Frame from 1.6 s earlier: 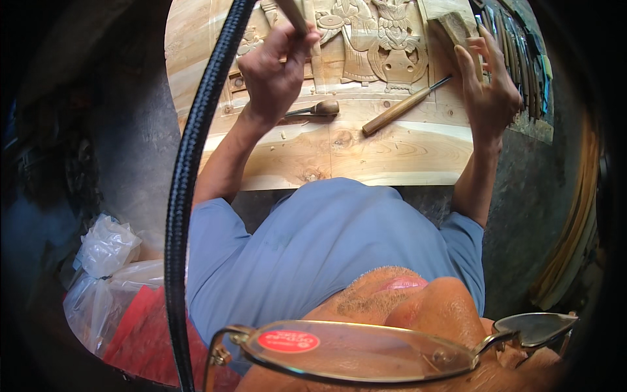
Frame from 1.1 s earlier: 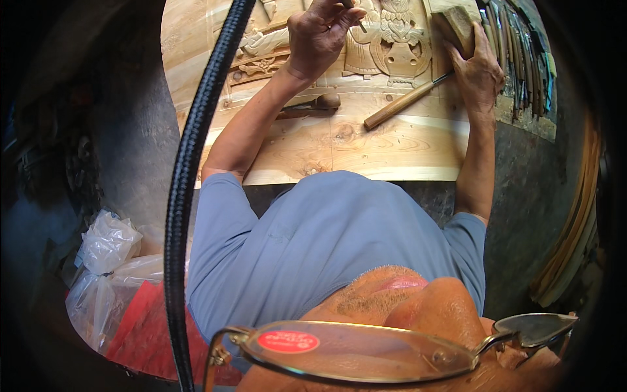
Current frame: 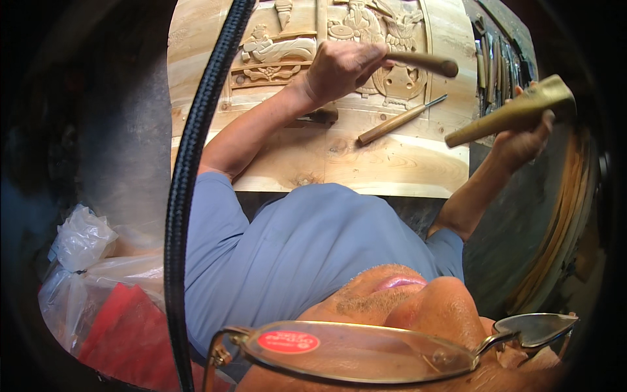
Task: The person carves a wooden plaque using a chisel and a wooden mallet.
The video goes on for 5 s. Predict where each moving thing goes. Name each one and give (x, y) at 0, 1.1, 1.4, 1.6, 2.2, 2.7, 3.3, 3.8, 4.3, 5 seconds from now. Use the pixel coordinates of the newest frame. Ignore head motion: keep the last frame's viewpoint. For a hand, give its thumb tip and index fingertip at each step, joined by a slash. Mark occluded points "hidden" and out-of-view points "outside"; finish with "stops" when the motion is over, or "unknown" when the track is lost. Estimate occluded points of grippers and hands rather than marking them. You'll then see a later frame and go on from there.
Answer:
wooden-handled carving chisel: (404, 59) (409, 65) (407, 64) (403, 61) (421, 58) (422, 67) (436, 75) (437, 63) (440, 55) (445, 46)
wooden mallet with tapered handle: (524, 111) (569, 217) (572, 223) (478, 89) (479, 78) (553, 200) (514, 125) (509, 91) (564, 157) (563, 137)
left hand: (390, 64)/(384, 56) (392, 66)/(387, 55) (389, 66)/(385, 57) (388, 63)/(388, 52) (415, 80)/(438, 56) (414, 72)/(432, 57) (425, 82)/(445, 70) (429, 72)/(447, 57) (430, 67)/(440, 54) (434, 58)/(429, 46)
right hand: (547, 112)/(541, 90) (562, 156)/(597, 189) (571, 175)/(599, 199) (479, 95)/(519, 71) (493, 81)/(512, 54) (509, 111)/(559, 119) (492, 109)/(547, 120) (492, 87)/(534, 80) (537, 111)/(579, 130) (534, 94)/(575, 114)

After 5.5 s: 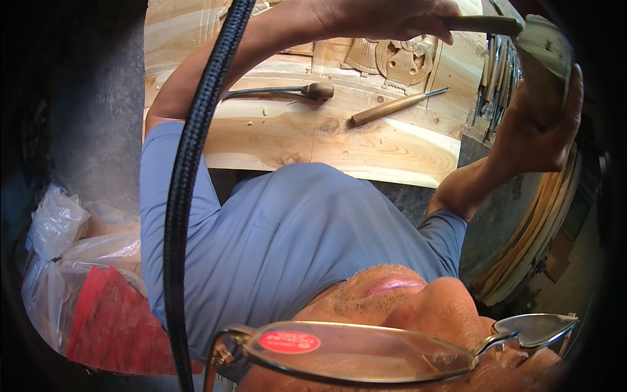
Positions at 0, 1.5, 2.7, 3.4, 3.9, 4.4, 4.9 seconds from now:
wooden-handled carving chisel: (462, 24) (452, 46) (353, 21) (339, 40) (378, 48) (389, 68) (389, 68)
wooden mallet with tapered handle: (545, 71) (542, 93) (513, 130) (513, 114) (511, 88) (543, 189) (442, 89)
left hand: (451, 37)/(443, 21) (434, 47)/(439, 28) (351, 27)/(367, 18) (350, 52)/(361, 50) (366, 55)/(373, 54) (377, 73)/(391, 63) (382, 85)/(389, 63)
right hand: (530, 73)/(571, 80) (531, 93)/(571, 108) (495, 103)/(519, 111) (483, 93)/(518, 108) (490, 82)/(542, 88) (501, 101)/(542, 103) (446, 75)/(458, 56)

